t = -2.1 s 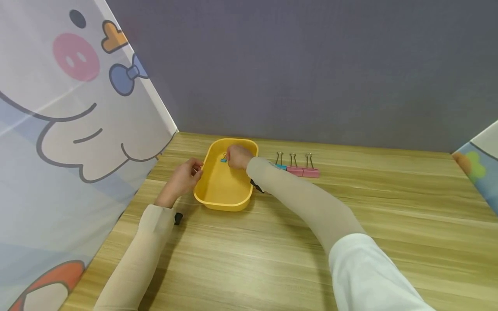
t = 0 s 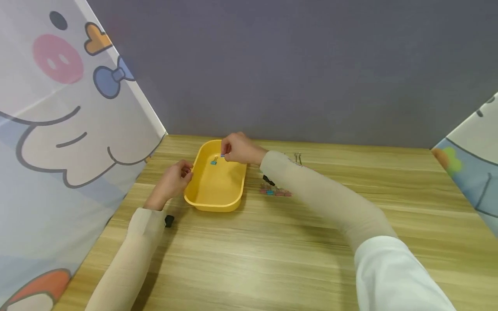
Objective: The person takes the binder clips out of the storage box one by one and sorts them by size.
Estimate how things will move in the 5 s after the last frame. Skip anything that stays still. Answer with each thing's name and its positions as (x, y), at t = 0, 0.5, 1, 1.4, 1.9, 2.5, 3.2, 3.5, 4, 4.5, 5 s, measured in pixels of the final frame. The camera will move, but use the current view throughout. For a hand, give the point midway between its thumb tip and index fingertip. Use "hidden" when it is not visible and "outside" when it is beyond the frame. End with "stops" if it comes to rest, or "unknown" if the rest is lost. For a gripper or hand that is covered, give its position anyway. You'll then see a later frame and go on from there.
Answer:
small dark blue binder clip: (223, 155) (258, 157) (293, 171) (300, 190) (298, 194) (299, 195) (299, 195) (299, 195) hidden hidden hidden
right hand: (222, 157) (260, 159) (294, 174) (302, 194) (300, 198) (295, 192) (280, 183) (268, 176) (240, 166) (223, 164) (213, 166)

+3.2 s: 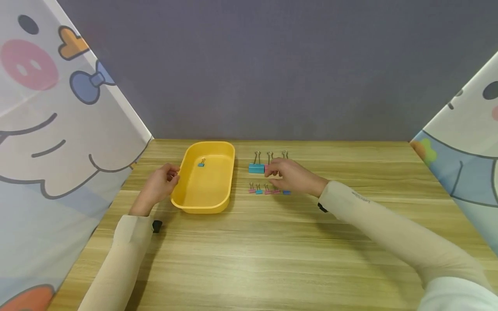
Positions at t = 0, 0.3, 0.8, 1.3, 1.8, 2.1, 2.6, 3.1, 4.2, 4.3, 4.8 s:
small turquoise binder clip: (201, 164) (201, 164) (201, 164) (201, 164) (201, 164) (201, 164) (201, 164) (200, 163) (201, 172) stops
right hand: (267, 182) (255, 176) (227, 167) (209, 166) (200, 168) (200, 169) (200, 166) (199, 166) (200, 175) stops

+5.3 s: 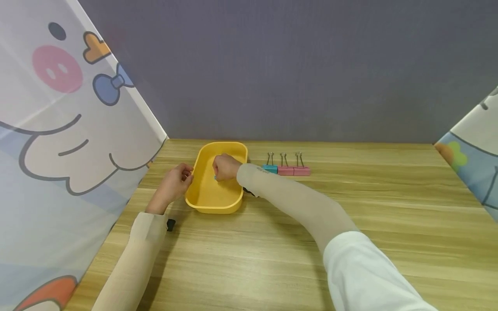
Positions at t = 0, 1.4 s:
small turquoise binder clip: (215, 178) (256, 175)
right hand: (215, 179) (257, 177)

